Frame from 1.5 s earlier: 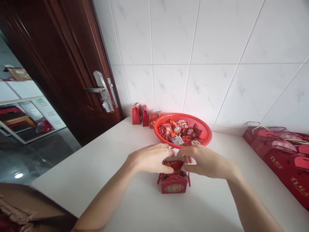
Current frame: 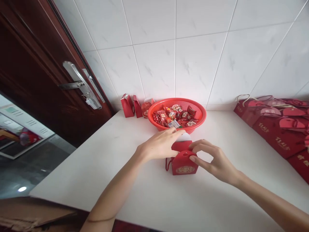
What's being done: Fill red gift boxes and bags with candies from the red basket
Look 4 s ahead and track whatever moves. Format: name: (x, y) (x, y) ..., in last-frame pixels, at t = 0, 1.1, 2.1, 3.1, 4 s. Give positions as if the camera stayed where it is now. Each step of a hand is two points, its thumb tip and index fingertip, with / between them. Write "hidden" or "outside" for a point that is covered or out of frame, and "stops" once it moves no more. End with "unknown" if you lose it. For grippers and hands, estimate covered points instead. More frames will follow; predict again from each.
red gift box with red cord handles: (184, 160) (184, 159) (184, 154) (191, 154) (205, 151)
left hand: (179, 153)/(185, 136) (184, 159)/(179, 152) (172, 150)/(182, 136) (193, 142)/(189, 119) (203, 154)/(197, 139)
right hand: (190, 156)/(191, 158) (189, 150)/(185, 147) (189, 151)/(182, 148) (191, 131)/(188, 125) (213, 134)/(201, 128)

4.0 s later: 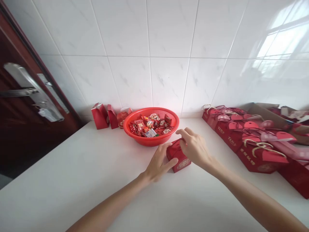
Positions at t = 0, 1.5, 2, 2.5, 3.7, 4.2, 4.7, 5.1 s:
red gift box with red cord handles: (179, 157) (287, 125) (282, 125) hidden hidden hidden hidden hidden
red gift box with white lining and beige rope handles: hidden hidden hidden hidden hidden outside (112, 174) (150, 170)
left hand: (177, 159)/(173, 145) (177, 171)/(179, 174) (177, 171)/(179, 175) (177, 175)/(180, 176) unknown
right hand: (184, 139)/(175, 136) (302, 103)/(295, 104) (287, 110)/(293, 108) (238, 99)/(246, 100) unknown

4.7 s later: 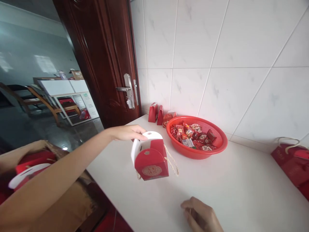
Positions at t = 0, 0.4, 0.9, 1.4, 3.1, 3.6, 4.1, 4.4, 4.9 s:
red gift box with white lining and beige rope handles: (151, 159) (178, 174) (178, 178) (181, 175) (185, 162) stops
left hand: (151, 141)/(143, 143) (180, 157)/(171, 154) (174, 156)/(178, 163) (174, 166)/(183, 151) unknown
right hand: (186, 206)/(182, 211) (198, 178)/(190, 174) (179, 168)/(180, 175) (194, 181)/(195, 171) (216, 123)/(216, 124) (216, 124)/(216, 125) (208, 123)/(209, 125) stops

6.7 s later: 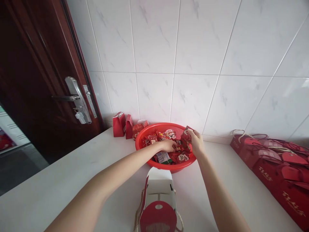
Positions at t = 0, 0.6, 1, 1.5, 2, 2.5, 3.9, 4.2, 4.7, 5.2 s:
left hand: (173, 153)/(177, 151) (175, 137)/(172, 141) (176, 141)/(175, 140) (183, 159)/(185, 152) (173, 145)/(177, 141) (174, 138)/(174, 133) (175, 152)/(174, 151) (172, 142)/(172, 142) (182, 149)/(184, 153) (178, 134)/(176, 138)

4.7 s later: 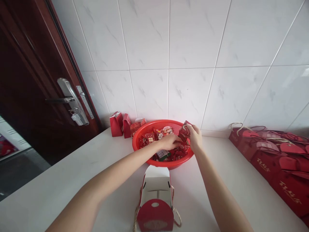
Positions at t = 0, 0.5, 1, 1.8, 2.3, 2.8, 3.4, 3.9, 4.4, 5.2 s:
handful of red wrapped candies: (185, 132) (185, 131) (183, 130) (191, 128) (191, 128) stops
left hand: (179, 145)/(182, 148) (175, 130)/(173, 135) (172, 128)/(178, 126) (180, 157)/(181, 148) (175, 137)/(175, 136) (169, 132)/(174, 132) (169, 145)/(170, 143) (174, 157)/(179, 153) (176, 140)/(173, 143) (165, 121)/(166, 126)
right hand: (185, 123)/(187, 128) (184, 123)/(186, 129) (182, 123)/(184, 128) (192, 123)/(195, 127) (192, 124)/(194, 126) (191, 124)/(194, 126) (191, 124)/(192, 126) stops

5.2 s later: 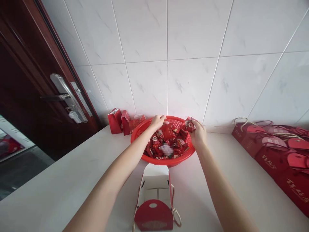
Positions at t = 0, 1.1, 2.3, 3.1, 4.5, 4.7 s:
red gift box with white lining and beige rope handles: (154, 200) (154, 200) (154, 200) (154, 200) (153, 211) (157, 219)
handful of red wrapped candies: (190, 125) (189, 126) (186, 128) (184, 128) (154, 168) (151, 180)
white and red patterned snack packet: hidden (158, 131) (173, 118) (172, 125) (151, 192) (150, 203)
left hand: (164, 117)/(166, 122) (158, 135)/(157, 136) (176, 122)/(174, 123) (177, 134)/(175, 128) (141, 229)/(150, 187) outside/(153, 189)
right hand: (190, 119)/(192, 121) (189, 119)/(190, 121) (183, 121)/(185, 124) (181, 123)/(183, 125) (157, 173)/(155, 181) (155, 183)/(153, 191)

